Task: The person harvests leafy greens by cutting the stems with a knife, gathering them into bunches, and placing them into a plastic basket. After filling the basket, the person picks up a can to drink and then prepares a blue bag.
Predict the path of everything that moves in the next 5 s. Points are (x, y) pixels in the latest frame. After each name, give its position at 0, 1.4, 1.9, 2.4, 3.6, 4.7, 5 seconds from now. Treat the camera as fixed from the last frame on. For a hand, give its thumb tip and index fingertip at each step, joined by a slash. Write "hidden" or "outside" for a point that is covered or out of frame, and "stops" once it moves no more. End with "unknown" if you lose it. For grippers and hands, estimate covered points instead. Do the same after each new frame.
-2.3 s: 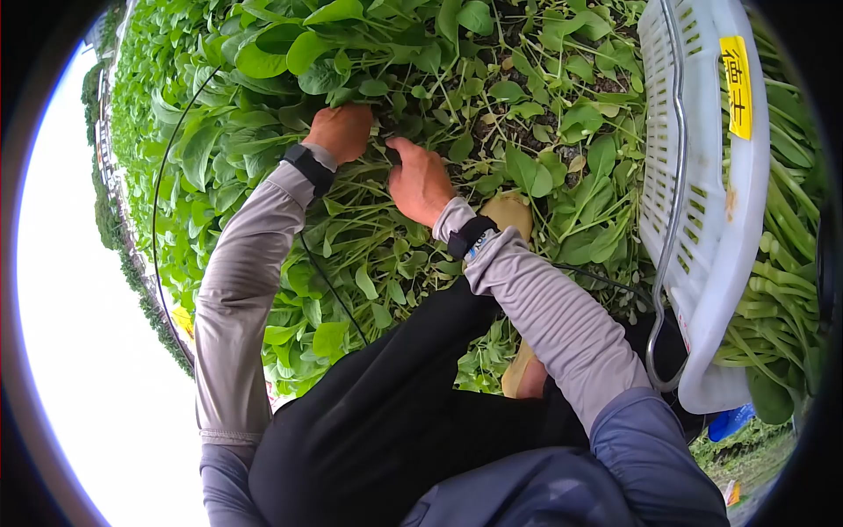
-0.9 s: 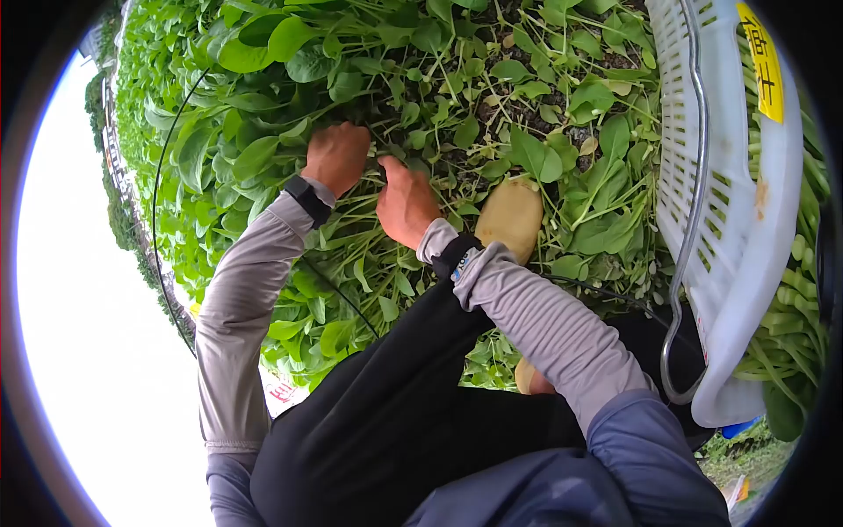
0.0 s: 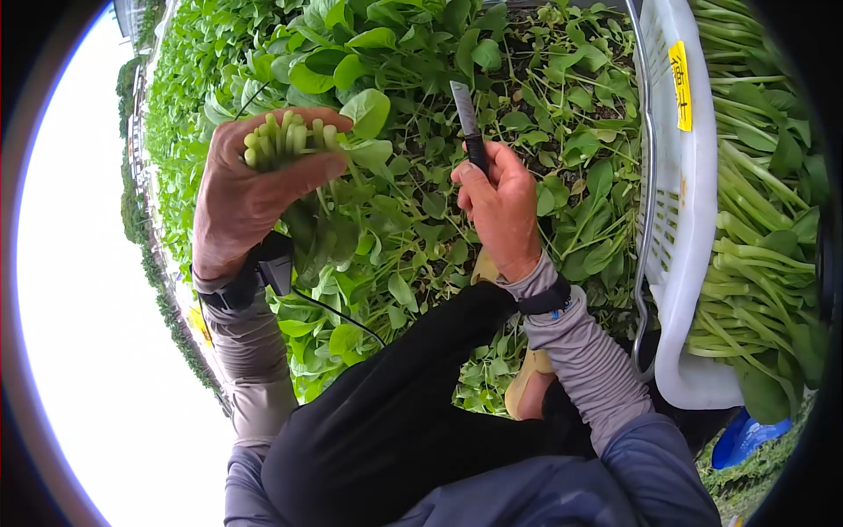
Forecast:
black-handled knife: (470, 129) (427, 227) (409, 215) (403, 211) (419, 251) (411, 253) (434, 252)
bunch of leafy greens: (300, 171) (381, 238) (357, 193) (358, 208) (350, 248) (372, 247) (367, 256)
left hand: (346, 160)/(345, 130) (399, 220)/(401, 219) (376, 193)/(364, 186) (381, 200)/(379, 192) (392, 251)/(390, 245) (392, 252)/(389, 239) (386, 261)/(385, 243)
right hand: (465, 171)/(460, 158) (440, 243)/(433, 223) (431, 232)/(419, 212) (413, 223)/(405, 206) (430, 262)/(420, 245) (422, 269)/(421, 261) (454, 261)/(438, 245)

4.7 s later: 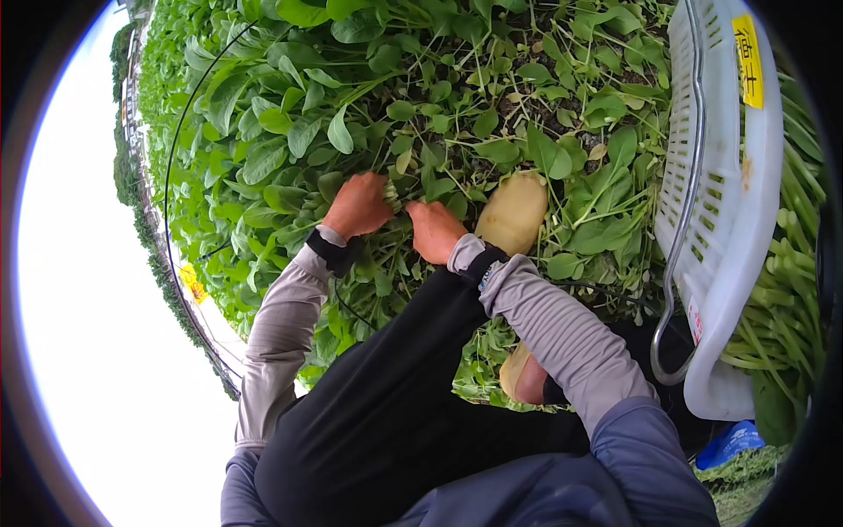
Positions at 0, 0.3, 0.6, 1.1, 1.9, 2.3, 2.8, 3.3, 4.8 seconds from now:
black-handled knife: (406, 208) (433, 208) (431, 222) (437, 221) (491, 127) (432, 100) hidden hidden (455, 159)
bunch of leafy greens: (362, 200) (356, 209) (379, 241) (366, 244) (332, 221) (343, 138) (295, 89) (293, 91) (364, 209)
left hand: (385, 206)/(383, 192) (376, 215)/(376, 195) (388, 249)/(387, 227) (375, 252)/(368, 235) (353, 217)/(357, 193) (371, 140)/(382, 86) (348, 82)/(348, 59) (344, 88)/(340, 78) (398, 197)/(402, 163)
right hand: (417, 227)/(417, 218) (454, 220)/(437, 201) (449, 233)/(433, 219) (447, 233)/(438, 220) (467, 162)/(477, 149) (437, 119)/(436, 91) (411, 82)/(410, 60) (402, 92)/(403, 83) (427, 193)/(431, 160)

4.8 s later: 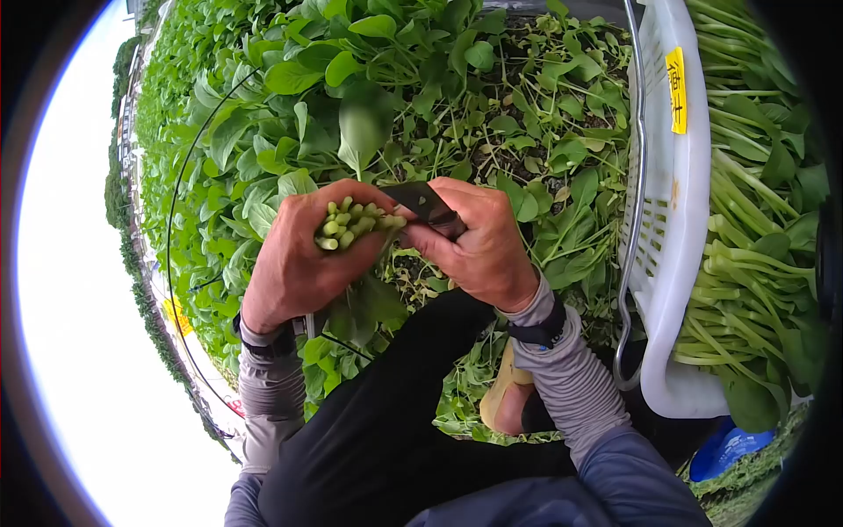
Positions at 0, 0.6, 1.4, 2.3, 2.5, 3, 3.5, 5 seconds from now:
black-handled knife: (428, 207) (426, 184) (375, 186) (476, 132) (451, 132) (422, 127) (422, 132) (376, 199)
bunch of leafy greens: (353, 248) (354, 244) (316, 227) (321, 229) (320, 229) (303, 225) (331, 220) (305, 231)
left hand: (381, 239)/(384, 210) (374, 253)/(368, 231) (324, 200)/(324, 189) (341, 234)/(335, 206) (340, 238)/(336, 208) (320, 219)/(322, 187) (356, 221)/(356, 188) (315, 192)/(316, 177)
right hand: (405, 235)/(408, 208) (385, 219)/(391, 215) (382, 203)/(379, 189) (428, 162)/(429, 154) (412, 176)/(418, 150) (413, 172)/(420, 168) (379, 190)/(377, 162) (381, 213)/(377, 186)

